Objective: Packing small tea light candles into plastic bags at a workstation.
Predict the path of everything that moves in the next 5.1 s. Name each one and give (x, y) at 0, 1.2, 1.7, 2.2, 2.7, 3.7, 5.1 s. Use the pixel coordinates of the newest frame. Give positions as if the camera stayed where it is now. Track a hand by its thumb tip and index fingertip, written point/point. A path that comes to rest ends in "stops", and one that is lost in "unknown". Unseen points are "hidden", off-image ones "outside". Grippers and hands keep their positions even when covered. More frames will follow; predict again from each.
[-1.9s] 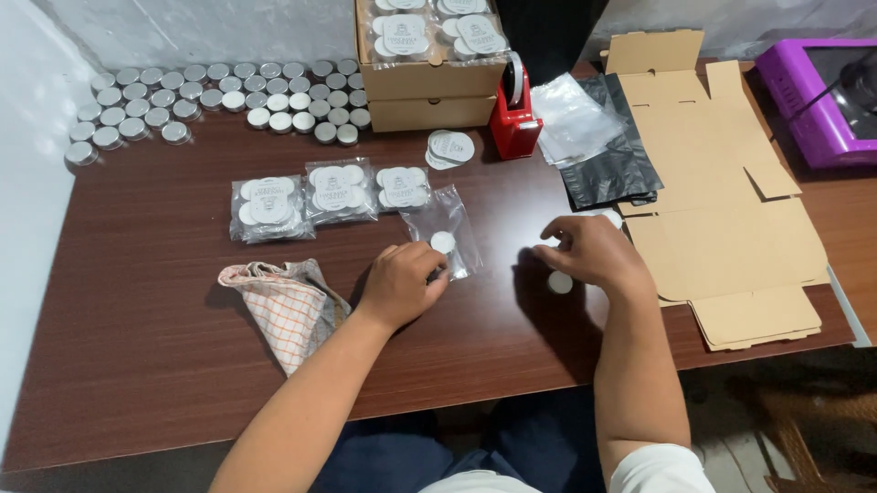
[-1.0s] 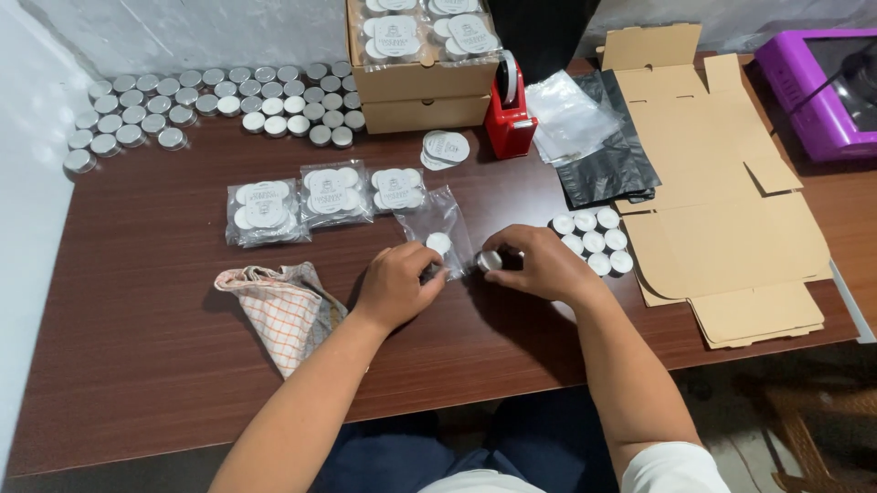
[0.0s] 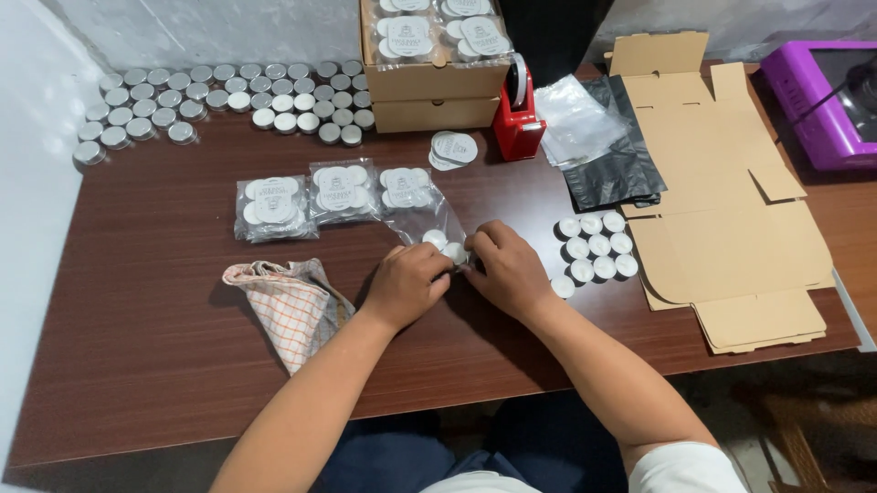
white tea light candle: (454, 252) (445, 235) (445, 235) (445, 235) (445, 235) (441, 223) (439, 224)
white tea light candle: (562, 286) (477, 287) (464, 259) (459, 243) stops
white tea light candle: (581, 270) (581, 270) (581, 270) (556, 277) (532, 283) (443, 251) (435, 249)
left hand: (448, 275)/(450, 269) (449, 277)/(447, 273) (450, 280)/(450, 275) (449, 278)/(448, 274) (449, 281)/(448, 277) (448, 284)/(455, 284) (445, 290)/(443, 287)
right hand: (469, 266)/(472, 248) (479, 300)/(477, 283) (473, 272)/(485, 265) (519, 281)/(522, 255) (533, 295)/(529, 277) (456, 268)/(468, 233) (470, 280)/(462, 232)

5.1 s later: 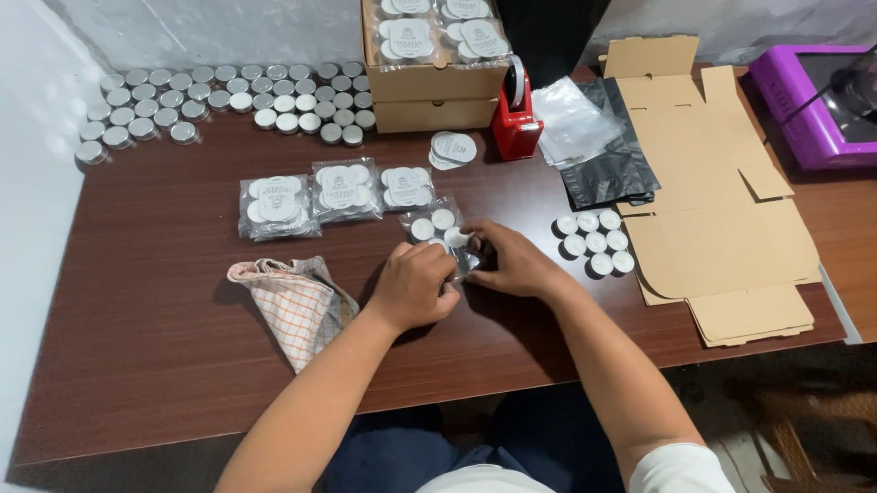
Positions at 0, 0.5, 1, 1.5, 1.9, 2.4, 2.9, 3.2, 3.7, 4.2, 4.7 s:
white tea light candle: (443, 218) (430, 228) (429, 230) (441, 224) (452, 220) (447, 215) (439, 216) (439, 217) (440, 216) (442, 218) (446, 222)
white printed paper label: (455, 147) (450, 145) (456, 147) (486, 298) (468, 283) (463, 277) (468, 293) (465, 280) (461, 267) (450, 247) (443, 239)
left hand: (445, 286)/(443, 283) (441, 297)/(440, 292) (443, 294)/(438, 289) (447, 281)/(437, 283) (447, 277)/(436, 279) (444, 274)/(438, 275) (430, 263)/(431, 261) (427, 260)/(432, 256) (433, 261)/(438, 258) (444, 278)/(453, 275) (449, 289)/(457, 286)
right hand: (469, 276)/(462, 229) (457, 159)/(453, 135) (465, 165)/(456, 162) (515, 299)/(474, 290) (469, 292)/(474, 277) (465, 295)/(457, 267) (493, 312)/(477, 287) (492, 294)/(480, 271) (481, 286)/(474, 264) (460, 268)/(473, 249) (466, 277)/(453, 253)

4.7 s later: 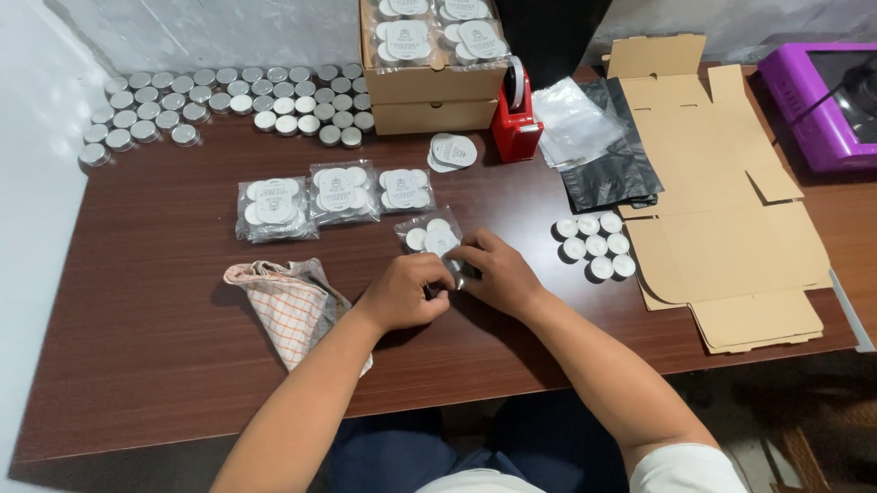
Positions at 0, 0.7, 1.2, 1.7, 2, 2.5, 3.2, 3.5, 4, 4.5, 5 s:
clear plastic bag: (433, 242) (432, 244) (436, 254) (436, 256) (440, 259) (443, 259) (442, 256) (442, 255) (442, 256) (438, 271) (450, 266)
white tea light candle: (417, 238) (414, 235) (416, 238) (418, 240) (419, 241) (423, 238) (423, 239) (424, 237) (424, 237) (413, 286) (439, 289)
white tea light candle: (437, 227) (433, 226) hidden hidden hidden hidden hidden hidden hidden (437, 290) (464, 283)
white tea light candle: hidden hidden hidden hidden hidden hidden hidden hidden hidden (449, 269) (467, 260)
white tea light candle: hidden hidden (422, 264) (418, 260) (422, 262) (424, 259) (429, 259) (428, 258) (431, 259) (426, 270) (441, 266)
left hand: (446, 292)/(455, 290) (446, 290)/(440, 277) (440, 275)/(425, 226) (431, 272)/(427, 227) (425, 277)/(427, 226) (419, 273)/(421, 227) (412, 286)/(427, 271) (420, 273)/(428, 271) (419, 280)/(423, 277) (425, 246)/(421, 243) (427, 240)/(423, 231)
right hand: (464, 280)/(452, 256) (472, 258)/(460, 241) (469, 266)/(455, 239) (459, 278)/(458, 245) (460, 255)/(455, 233) (473, 247)/(467, 233) (482, 270)/(468, 256) (476, 268)/(468, 262) (478, 276)/(469, 271) (463, 265)/(462, 226) (473, 239)/(471, 235)

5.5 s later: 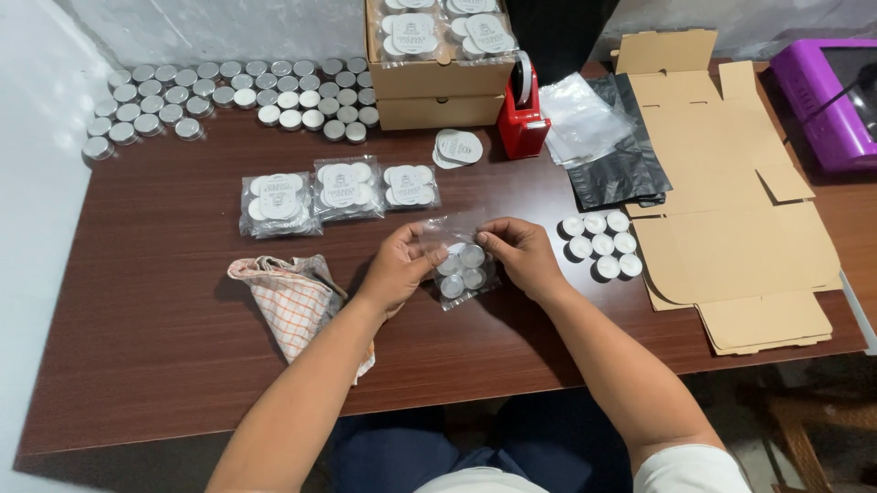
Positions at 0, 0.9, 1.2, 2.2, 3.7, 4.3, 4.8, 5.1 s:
clear plastic bag: (459, 266) (458, 272) (460, 275) (460, 283) (466, 288) stops
white tea light candle: (473, 278) (469, 285) (473, 288) (469, 294) stops
white tea light candle: (470, 256) (466, 261) (470, 264) (469, 272) stops
left hand: (449, 251)/(439, 230) (437, 243)/(431, 222) (439, 253)/(439, 225) (429, 269)/(437, 270) (455, 317)/(457, 292) (456, 316)/(459, 291) stops
right hand: (477, 235)/(478, 231) (479, 248)/(479, 241) (480, 249)/(478, 243) (487, 267)/(482, 261) (541, 153)/(538, 143) (538, 102)/(536, 108) (536, 142)/(538, 141) (537, 152)/(536, 154)

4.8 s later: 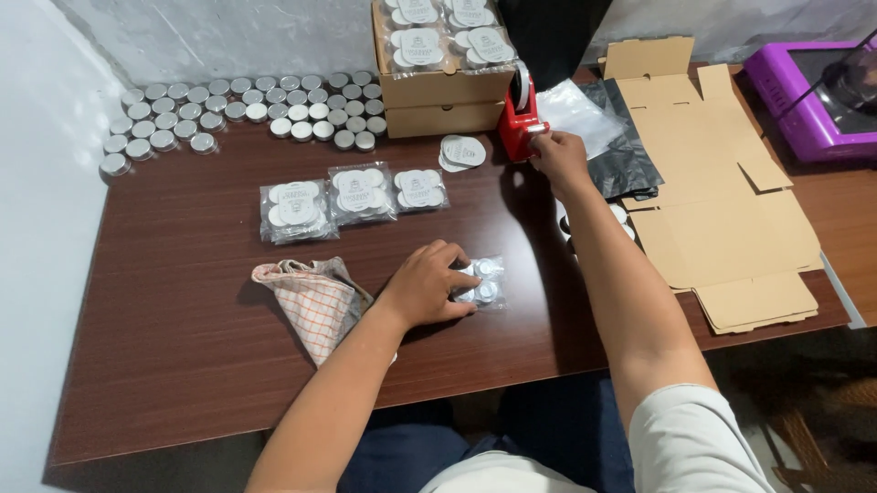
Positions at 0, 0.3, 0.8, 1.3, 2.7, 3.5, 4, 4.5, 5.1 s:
clear plastic bag: (480, 282) (479, 281) (477, 273) (476, 275) (474, 255) (450, 231) (458, 218) (414, 184) (416, 181)
white printed paper label: hidden hidden hidden hidden hidden (453, 228) (460, 217) (414, 181) (416, 177)
piece of clear tape: (536, 131) (537, 141) (485, 261) (474, 265) hidden hidden hidden hidden hidden
left hand: (472, 310)/(474, 286) (474, 307)/(475, 282) (477, 298)/(470, 270) (468, 295)/(465, 273) (479, 280)/(438, 223) (437, 235)/(438, 219) (441, 234)/(432, 212) (454, 270)/(456, 258) (454, 272)/(458, 261)
right hand: (533, 145)/(534, 144) (535, 154)/(534, 155) (488, 270)/(486, 258) (480, 264)/(481, 258) (478, 270)/(473, 249) (465, 230)/(459, 226) (466, 219)/(461, 213) (424, 181)/(439, 169) (529, 159)/(530, 150)

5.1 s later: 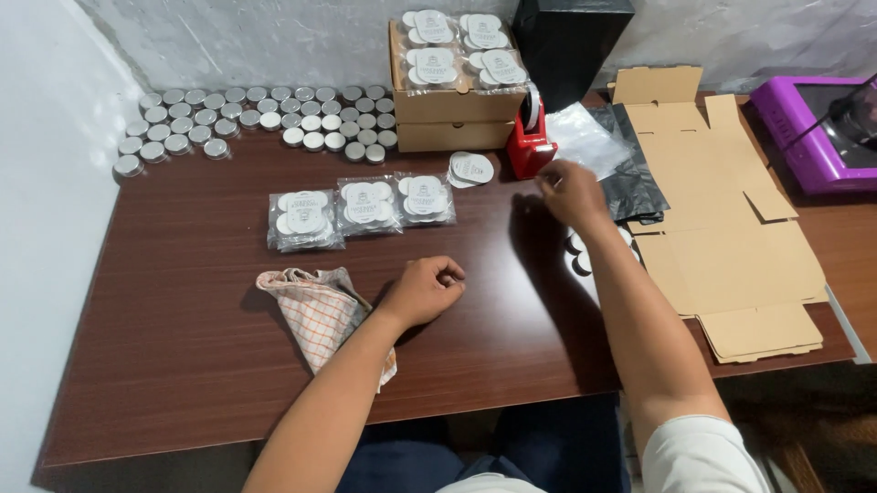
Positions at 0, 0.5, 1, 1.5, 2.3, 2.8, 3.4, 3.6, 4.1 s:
clear plastic bag: (584, 138) (582, 145) (522, 203) (471, 265) (477, 254) (463, 265) (457, 247) stops
left hand: (459, 290)/(463, 279) (461, 290)/(463, 279) (478, 280)/(465, 248) (457, 254)/(449, 246) (483, 275)/(470, 264) (492, 292)/(471, 267) (465, 290)/(468, 272) stops
right hand: (538, 181)/(539, 172) (587, 171)/(594, 181) (551, 200)/(540, 193) (495, 252)/(490, 233) (491, 265)/(487, 257) (487, 267)/(483, 264) (494, 276)/(490, 263) (492, 277)/(490, 264) (577, 263)/(589, 245)

